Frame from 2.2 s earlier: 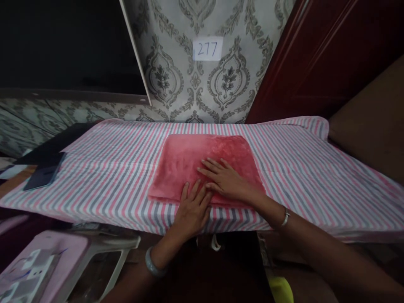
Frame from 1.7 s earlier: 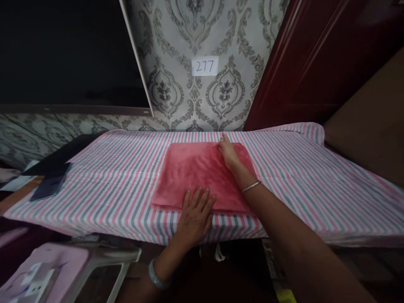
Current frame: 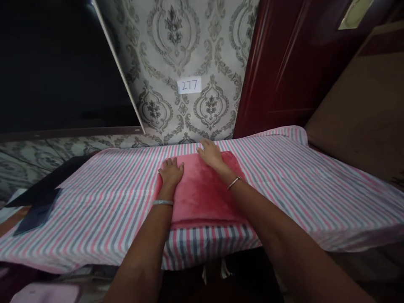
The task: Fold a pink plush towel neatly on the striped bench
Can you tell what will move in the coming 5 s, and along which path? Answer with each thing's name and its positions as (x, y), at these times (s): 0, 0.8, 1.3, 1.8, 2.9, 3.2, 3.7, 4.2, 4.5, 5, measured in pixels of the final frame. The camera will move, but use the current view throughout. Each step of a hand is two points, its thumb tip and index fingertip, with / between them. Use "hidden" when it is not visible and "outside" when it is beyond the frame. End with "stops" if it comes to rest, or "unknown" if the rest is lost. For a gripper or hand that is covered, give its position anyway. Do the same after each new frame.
folded pink plush towel: (201, 189) (201, 189) (201, 189) (201, 189) (201, 189) (201, 189) (200, 189) (201, 188) (205, 186) (213, 192)
left hand: (181, 164)/(176, 159) (181, 164)/(176, 159) (180, 163)/(176, 159) (221, 161)/(221, 155) (171, 164)/(166, 161) (171, 165)/(165, 161) (162, 182)/(159, 179) (171, 182)/(166, 175) (170, 174)/(160, 162) (173, 198)/(161, 183)
right hand: (200, 150)/(200, 143) (235, 147)/(232, 142) (233, 148)/(231, 145) (227, 150)/(229, 143) (208, 172)/(209, 157) (211, 196)/(209, 180) (241, 183)/(242, 172) (233, 184)/(237, 169) (239, 175)/(237, 156) (251, 163)/(248, 152)

